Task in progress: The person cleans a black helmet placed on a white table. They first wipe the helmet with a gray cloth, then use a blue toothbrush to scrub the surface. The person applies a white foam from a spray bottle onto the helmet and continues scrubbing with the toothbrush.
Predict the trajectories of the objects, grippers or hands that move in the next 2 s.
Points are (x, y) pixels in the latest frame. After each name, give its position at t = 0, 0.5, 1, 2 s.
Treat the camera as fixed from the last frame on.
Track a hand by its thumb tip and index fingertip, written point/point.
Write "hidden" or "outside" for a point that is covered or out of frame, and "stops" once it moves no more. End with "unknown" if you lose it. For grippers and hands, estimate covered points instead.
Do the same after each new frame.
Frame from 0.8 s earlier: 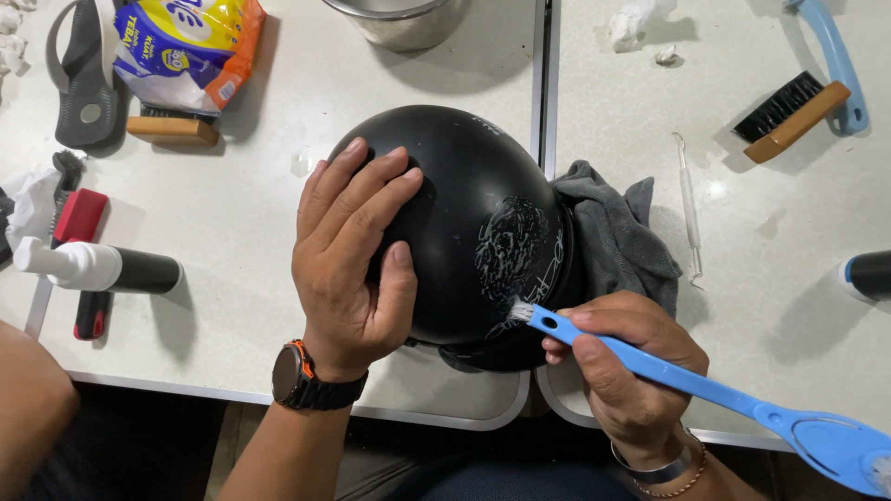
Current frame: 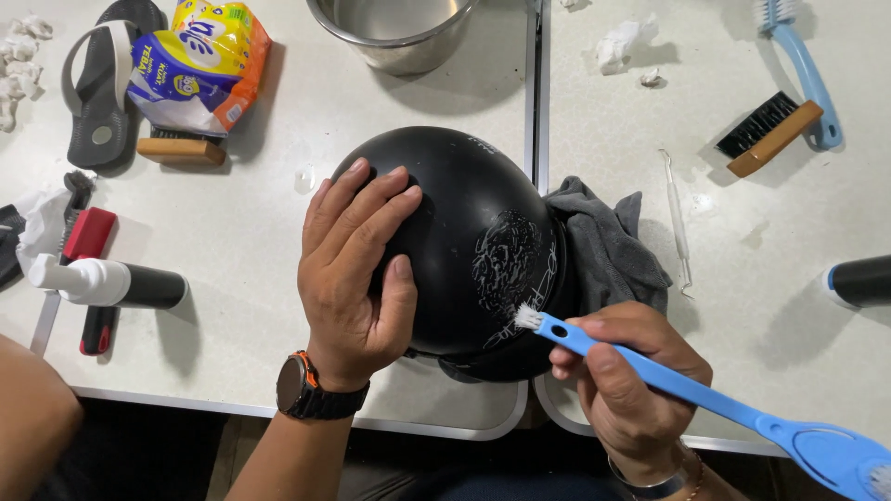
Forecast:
right hand: (593, 341)/(584, 331) (559, 344)/(554, 336) (571, 338)/(565, 330) (555, 334)/(557, 319)

